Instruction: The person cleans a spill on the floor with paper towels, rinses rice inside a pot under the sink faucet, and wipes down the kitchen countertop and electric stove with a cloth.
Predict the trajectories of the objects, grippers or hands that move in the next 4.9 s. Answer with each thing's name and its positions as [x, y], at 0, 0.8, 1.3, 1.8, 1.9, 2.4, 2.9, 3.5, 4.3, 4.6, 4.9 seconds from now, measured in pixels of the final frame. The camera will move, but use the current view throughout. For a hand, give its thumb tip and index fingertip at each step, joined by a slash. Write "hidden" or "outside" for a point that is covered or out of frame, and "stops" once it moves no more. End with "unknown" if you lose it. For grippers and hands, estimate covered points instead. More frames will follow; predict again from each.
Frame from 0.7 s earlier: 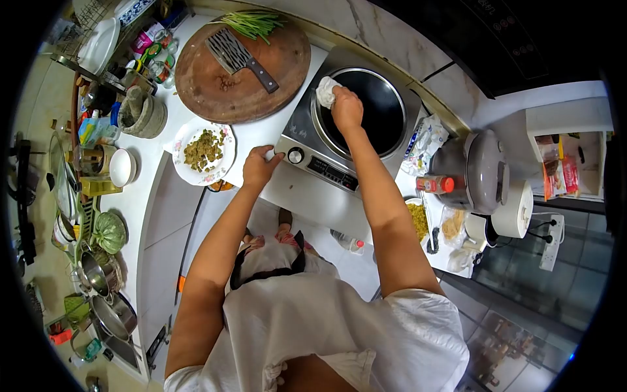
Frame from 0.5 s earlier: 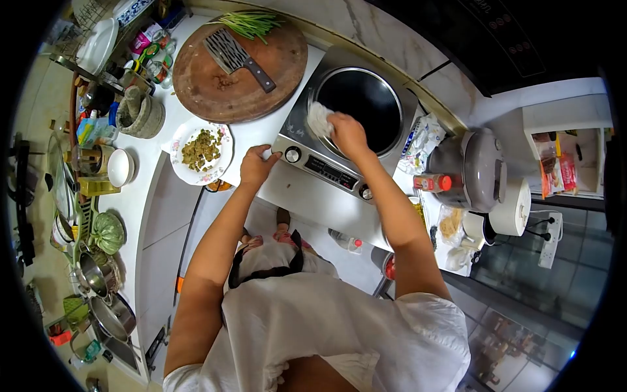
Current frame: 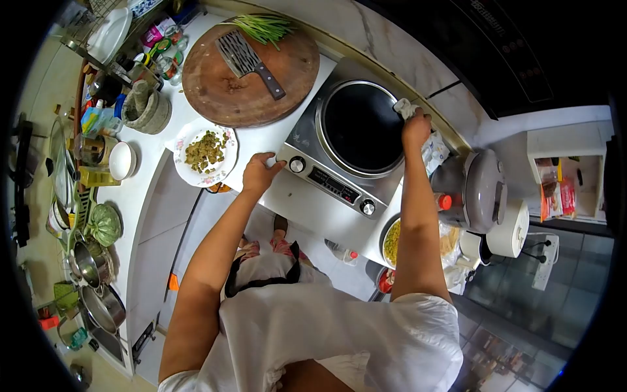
crumpled white wiping cloth: [405, 109] [306, 131] [382, 183] [318, 167] [310, 165] [369, 194] [369, 220] [301, 137] [312, 185] [315, 202] [316, 197]
left hand: [283, 164]/[273, 156] [284, 164]/[272, 158] [281, 163]/[270, 157] [283, 163]/[271, 158] [283, 163]/[270, 158] [283, 163]/[269, 156] [283, 163]/[270, 158] [272, 176]/[269, 174] [257, 186]/[255, 182] [252, 194]/[252, 190] [252, 208]/[258, 211]
right hand: [414, 116]/[415, 113] [317, 145]/[308, 139] [388, 194]/[382, 187] [332, 180]/[324, 170] [321, 180]/[314, 171] [375, 209]/[373, 199] [366, 226]/[370, 221] [313, 144]/[307, 138] [276, 190]/[276, 189] [322, 214]/[319, 205] [324, 205]/[325, 192]

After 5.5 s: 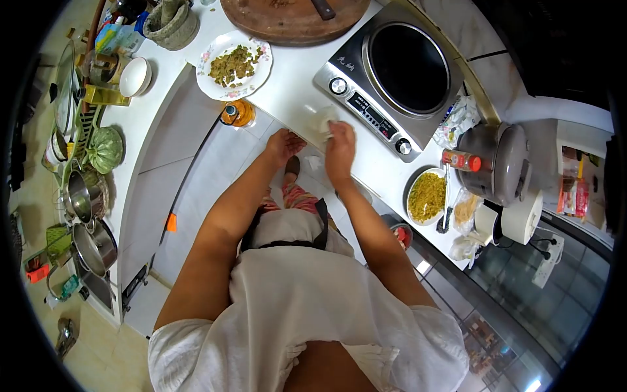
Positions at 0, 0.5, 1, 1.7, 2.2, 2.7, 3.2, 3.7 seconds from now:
crumpled white wiping cloth: [324, 122] [296, 125] [382, 186] [385, 282] [388, 290] [426, 256] [454, 242] hidden
left hand: [289, 129]/[300, 133] [275, 132]/[285, 134] [252, 171]/[258, 174] [383, 258]/[380, 259] [428, 271]/[418, 261] [350, 249]/[347, 246] [275, 258]/[274, 255] [255, 254]/[257, 252]
right hand: [334, 138]/[330, 124] [312, 134]/[305, 124] [383, 195]/[386, 187] [381, 290]/[389, 285] [386, 296]/[391, 293] [424, 267]/[431, 261] [450, 248]/[454, 244] [454, 236]/[459, 237]

